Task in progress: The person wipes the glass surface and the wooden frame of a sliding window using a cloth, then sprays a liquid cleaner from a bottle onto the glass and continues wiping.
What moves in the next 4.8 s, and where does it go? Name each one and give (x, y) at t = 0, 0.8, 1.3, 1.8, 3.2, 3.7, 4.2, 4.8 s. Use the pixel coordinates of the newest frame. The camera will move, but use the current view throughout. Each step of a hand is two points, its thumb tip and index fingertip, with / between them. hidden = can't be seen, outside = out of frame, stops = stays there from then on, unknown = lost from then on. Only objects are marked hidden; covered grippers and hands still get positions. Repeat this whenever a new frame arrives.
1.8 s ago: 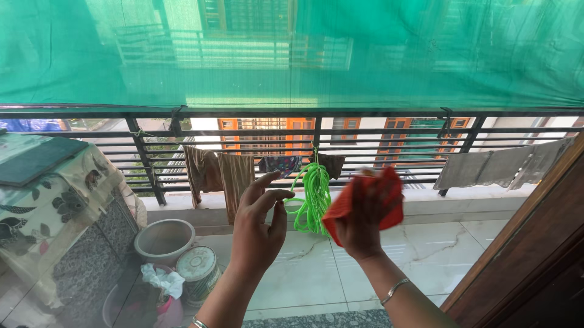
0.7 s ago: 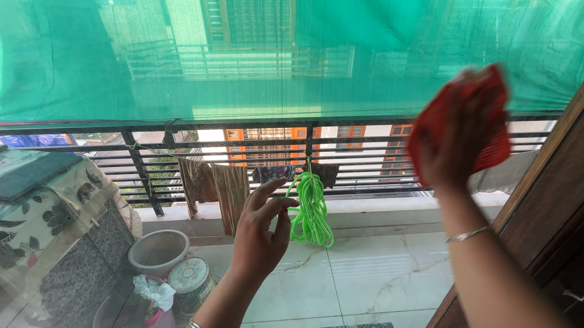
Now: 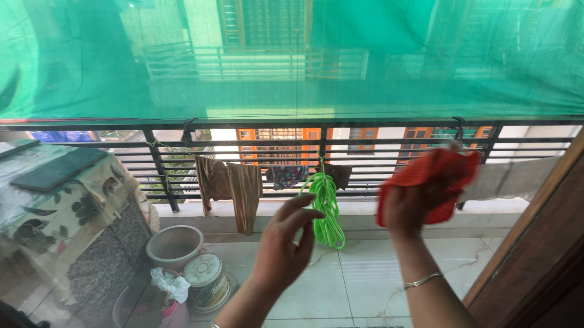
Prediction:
orange-red cleaning cloth: (429, 187) (366, 172) (261, 159) (173, 198) (135, 266) (114, 310) (87, 320) (116, 312)
left hand: (310, 223)/(321, 216) (382, 207)/(366, 165) (283, 166)/(248, 153) (209, 187)/(168, 168) (159, 251)/(119, 247) (105, 288)/(87, 303) (75, 305)/(62, 314) (117, 297)/(96, 314)
right hand: (396, 180)/(427, 157) (386, 178)/(385, 147) (381, 205)/(376, 184) (329, 219)/(322, 202) (260, 228)/(282, 187) (203, 245)/(200, 211) (204, 243)/(195, 212) (193, 249)/(179, 235)

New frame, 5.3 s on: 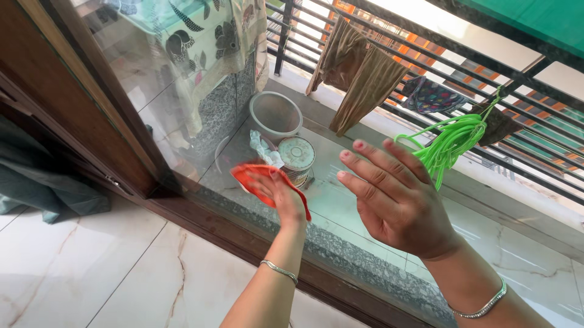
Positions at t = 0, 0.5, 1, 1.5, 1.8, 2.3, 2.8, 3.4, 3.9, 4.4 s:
orange-red cleaning cloth: (269, 188) (238, 182) (178, 153) (69, 36) (240, 83) (550, 13) outside outside outside outside
left hand: (266, 172)/(245, 175) (239, 167)/(215, 166) (161, 129)/(145, 130) (95, 33)/(49, 0) (306, 124)/(288, 62) (583, 130)/outside outside outside outside outside
right hand: (357, 187)/(339, 175) (348, 169)/(331, 155) (341, 173)/(328, 153) (326, 175)/(314, 161) (329, 181)/(317, 163) outside outside (523, 51)/outside unknown

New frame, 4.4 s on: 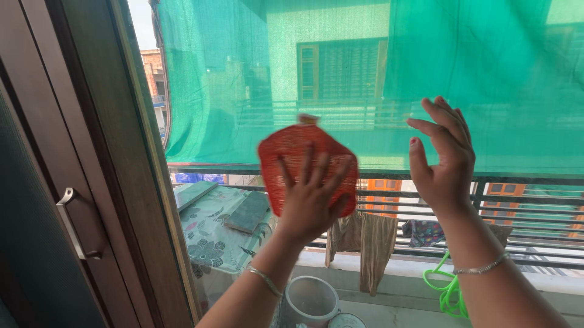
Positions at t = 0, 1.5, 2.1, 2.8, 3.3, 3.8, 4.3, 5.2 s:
orange-red cleaning cloth: (308, 170) (339, 188) (407, 170) (331, 294) (340, 270) (373, 322) outside outside
left hand: (351, 195)/(348, 157) (306, 193)/(318, 166) (257, 212)/(270, 201) (232, 318)/(246, 304) outside outside outside outside
right hand: (417, 137)/(410, 120) (324, 209)/(338, 170) (353, 183)/(371, 153) (312, 321)/(295, 296) (319, 295)/(305, 274) outside/(343, 317) outside outside

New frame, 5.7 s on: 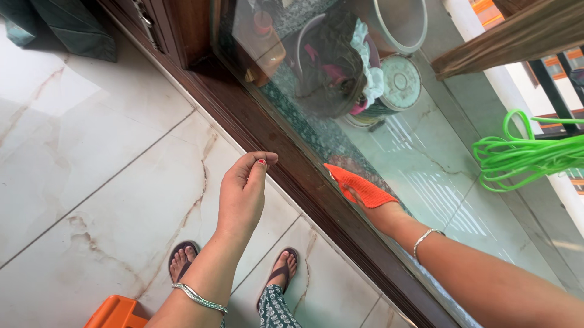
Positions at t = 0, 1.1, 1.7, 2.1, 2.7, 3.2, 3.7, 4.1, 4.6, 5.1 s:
orange-red cleaning cloth: (360, 187) (387, 128) (401, 236) (330, 156) (362, 225) (418, 279) (390, 211) (419, 295) (376, 224) (417, 275)
left hand: (261, 162)/(275, 160) (292, 216)/(303, 209) (306, 240)/(315, 233) (312, 230)/(319, 222) (335, 252)/(340, 245) (354, 272)/(359, 265) (371, 277)/(375, 270) (374, 282)/(378, 276) (379, 311)/(382, 302) (382, 318)/(385, 310)
right hand: (342, 191)/(326, 169) (389, 154)/(378, 131) (405, 240)/(374, 229) (332, 167)/(317, 150) (356, 225)/(344, 214) (410, 271)/(396, 267) (375, 225)/(366, 213) (399, 277)/(394, 281) (376, 245)/(366, 227) (406, 283)/(403, 267)

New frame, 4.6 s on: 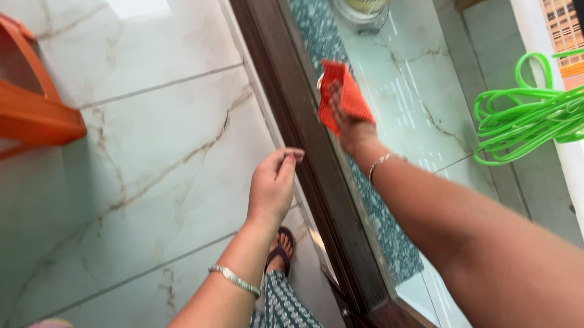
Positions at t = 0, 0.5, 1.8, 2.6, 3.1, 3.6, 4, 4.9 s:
orange-red cleaning cloth: (343, 98) (375, 194) (395, 256) outside hidden hidden hidden hidden
left hand: (291, 156)/(301, 153) (295, 177)/(305, 176) (282, 216)/(296, 208) unknown
right hand: (334, 126)/(330, 102) (358, 199)/(362, 184) (387, 264)/(379, 240) outside unknown

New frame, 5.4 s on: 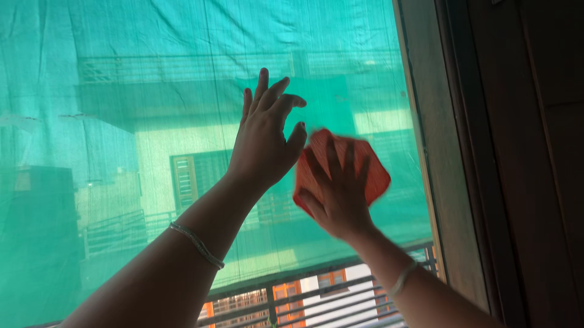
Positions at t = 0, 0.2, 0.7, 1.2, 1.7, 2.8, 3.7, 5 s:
orange-red cleaning cloth: (341, 175) (351, 92) (410, 90) (437, 173) (454, 254) outside outside outside
left hand: (300, 126)/(300, 106) (303, 101)/(301, 78) (323, 134)/(324, 119) (351, 184)/(353, 170) (355, 262)/(356, 242) outside outside outside
right hand: (301, 193)/(313, 150) (315, 108)/(331, 66) (388, 94)/(404, 59) (413, 186)/(426, 147) (432, 263)/(443, 224) outside outside outside

